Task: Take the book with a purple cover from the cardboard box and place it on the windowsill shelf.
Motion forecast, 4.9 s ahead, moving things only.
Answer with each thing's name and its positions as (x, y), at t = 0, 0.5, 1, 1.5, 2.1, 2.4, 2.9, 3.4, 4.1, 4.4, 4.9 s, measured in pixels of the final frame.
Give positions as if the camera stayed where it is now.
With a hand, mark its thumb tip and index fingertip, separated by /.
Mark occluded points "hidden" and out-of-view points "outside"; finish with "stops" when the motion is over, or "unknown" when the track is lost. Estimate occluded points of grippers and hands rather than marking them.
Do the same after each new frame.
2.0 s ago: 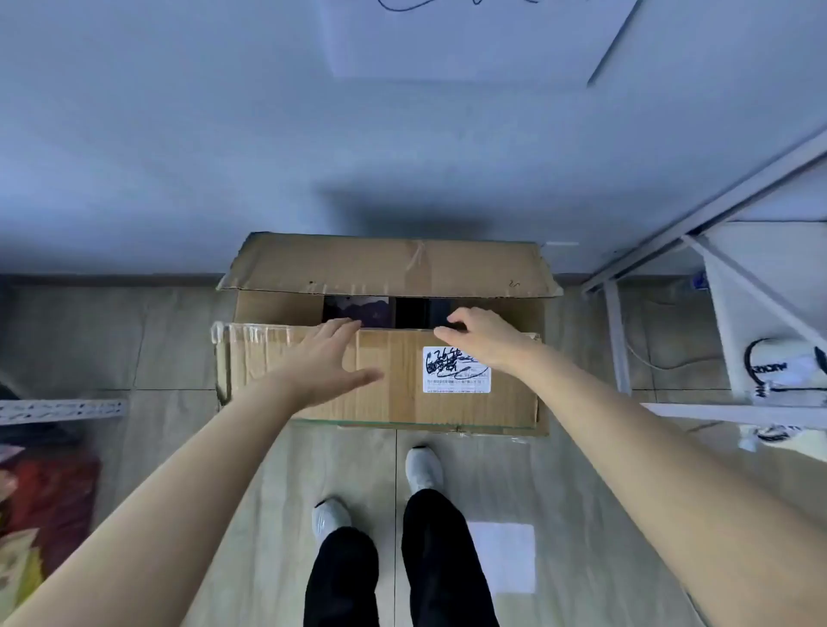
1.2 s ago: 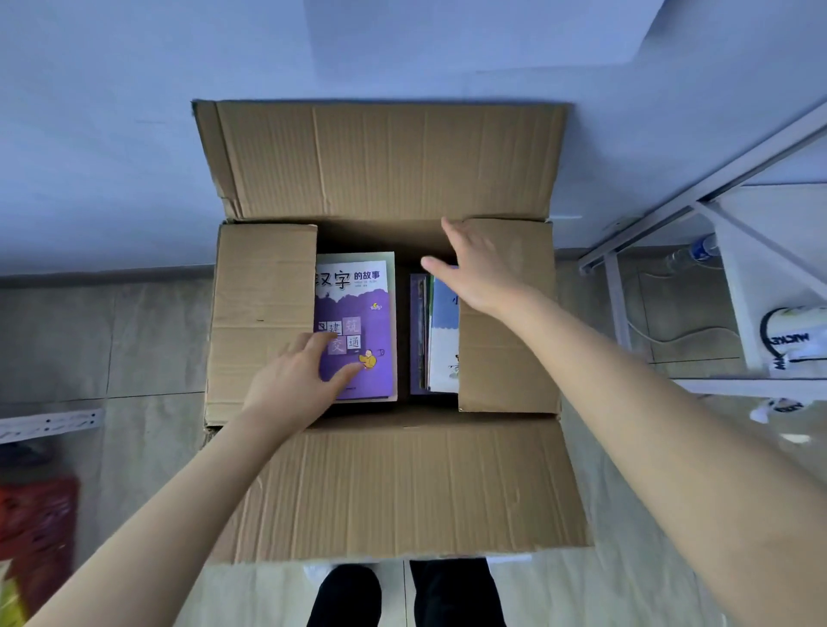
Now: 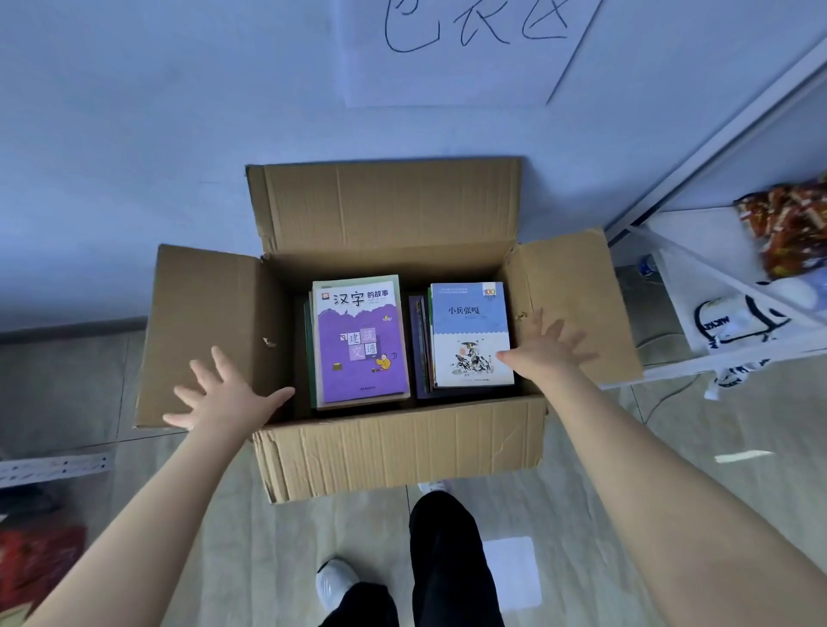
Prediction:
book stack with purple cover: (360, 341) (360, 341) (360, 342) (368, 340) (375, 337) (283, 334) hidden hidden hidden hidden hidden
left hand: (293, 388)/(213, 350) (341, 367)/(292, 356) (349, 366)/(316, 367) (354, 364)/(323, 361) (356, 358)/(345, 364) (260, 386)/(244, 381) unknown
right hand: (500, 356)/(541, 308) (396, 341)/(427, 317) (377, 339)/(395, 340) (387, 341)/(401, 339) (395, 335)/(407, 328) (322, 328)/(332, 302) unknown

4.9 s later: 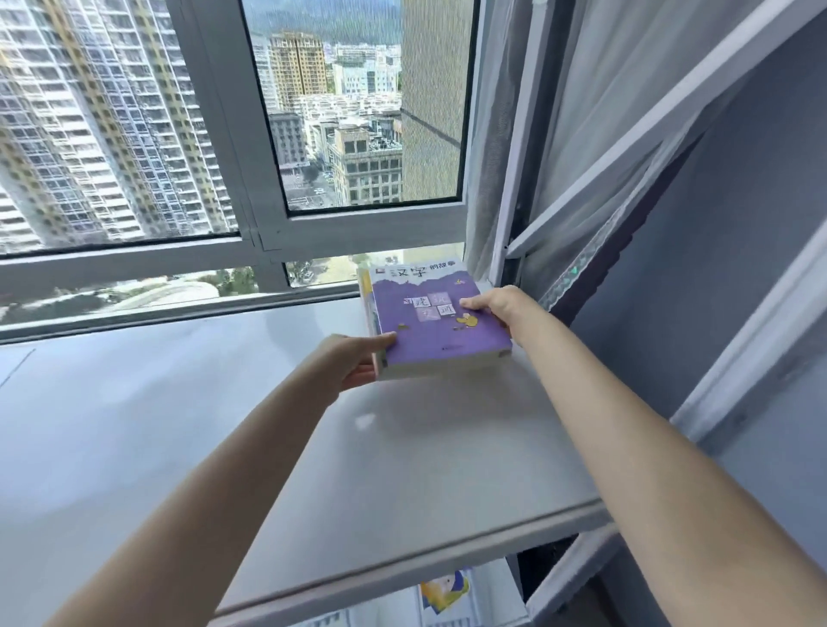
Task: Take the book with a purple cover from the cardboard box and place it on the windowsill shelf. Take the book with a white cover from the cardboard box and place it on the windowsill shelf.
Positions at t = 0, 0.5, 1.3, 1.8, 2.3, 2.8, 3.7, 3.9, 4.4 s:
book stack with purple cover: (435, 314) (447, 316) (467, 359) stops
left hand: (396, 339)/(390, 352) (420, 333)/(376, 339) unknown
right hand: (457, 310)/(459, 309) (475, 296)/(490, 301) outside unknown

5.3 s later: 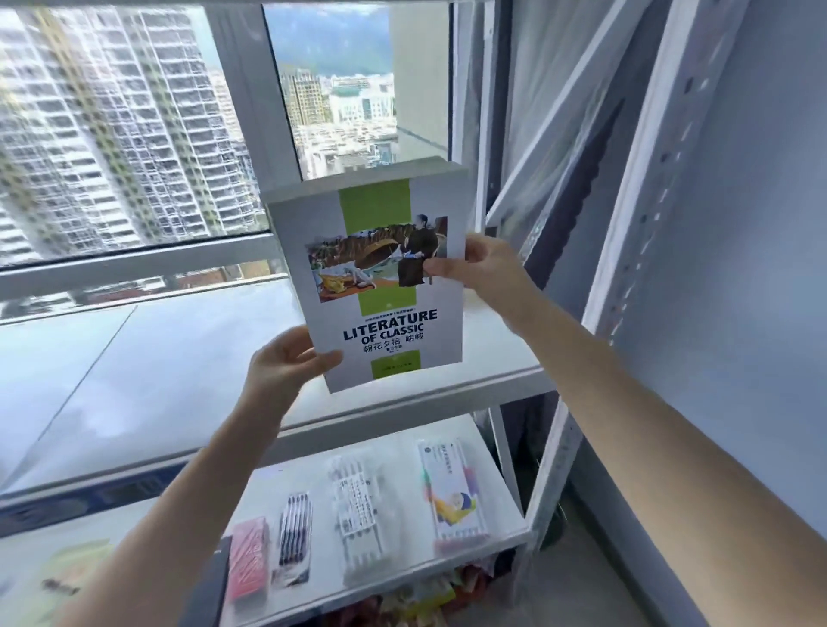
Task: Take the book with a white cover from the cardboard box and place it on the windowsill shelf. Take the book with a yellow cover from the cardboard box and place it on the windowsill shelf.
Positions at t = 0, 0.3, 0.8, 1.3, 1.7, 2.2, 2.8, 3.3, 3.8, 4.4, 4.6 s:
book stack with white and green cover: (381, 278) (380, 296) (409, 265) (442, 248) stops
left hand: (338, 360)/(337, 332) (338, 364)/(337, 341) (366, 314)/(372, 318) (412, 255)/(412, 272) (415, 261)/(410, 286) (464, 357)/(456, 310) outside outside outside outside outside
right hand: (427, 269)/(428, 253) (424, 285)/(419, 266) (439, 237)/(444, 246) (451, 224)/(462, 240) (454, 228)/(471, 243) (464, 254)/(493, 235) outside outside outside outside outside

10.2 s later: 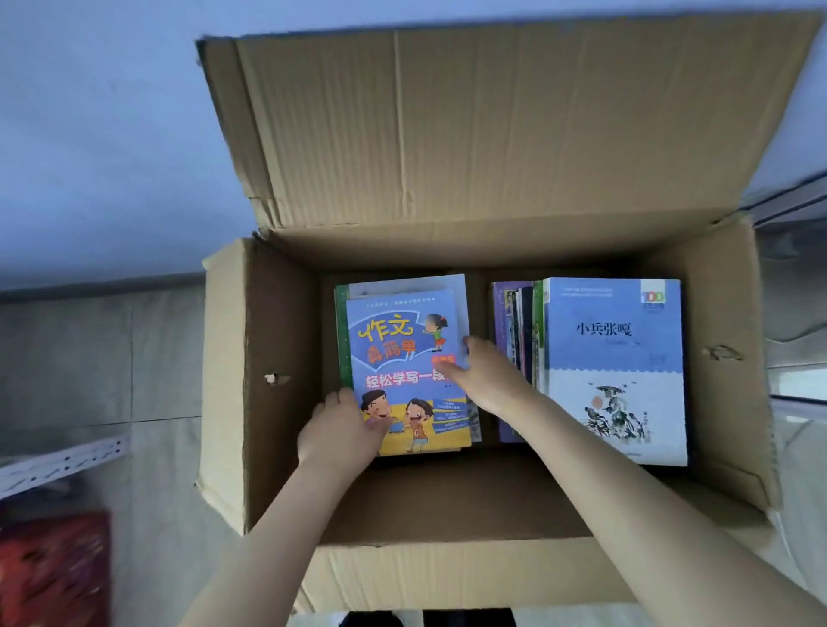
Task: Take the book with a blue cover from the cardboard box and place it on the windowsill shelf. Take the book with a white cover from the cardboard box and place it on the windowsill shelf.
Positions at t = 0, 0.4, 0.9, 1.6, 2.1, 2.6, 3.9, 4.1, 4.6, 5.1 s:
book stack with blue cartoon cover: (408, 368) (411, 368) (427, 371) hidden hidden hidden hidden hidden hidden hidden
left hand: (387, 415)/(352, 402) (389, 409)/(362, 415) (397, 419)/(394, 419) unknown
right hand: (432, 359)/(453, 349) (434, 350)/(448, 353) (449, 336)/(461, 347) unknown

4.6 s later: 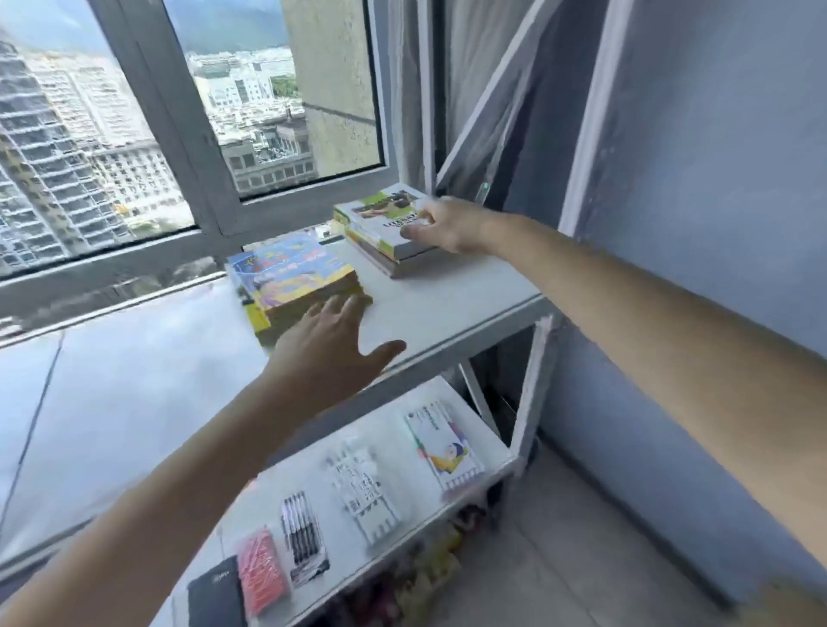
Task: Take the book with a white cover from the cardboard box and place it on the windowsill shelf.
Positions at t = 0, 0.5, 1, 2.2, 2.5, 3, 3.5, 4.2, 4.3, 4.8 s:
book stack with white and orange cover: outside outside outside outside outside outside outside (677, 580) (469, 501) (151, 322)
left hand: (403, 336)/(372, 293) outside outside outside outside outside outside outside/(590, 615) (405, 602)/(404, 549) (122, 401)/(116, 370)
right hand: (399, 229)/(421, 217) outside outside outside outside outside outside (758, 550)/(733, 495) (549, 464)/(539, 420) (221, 312)/(204, 287)

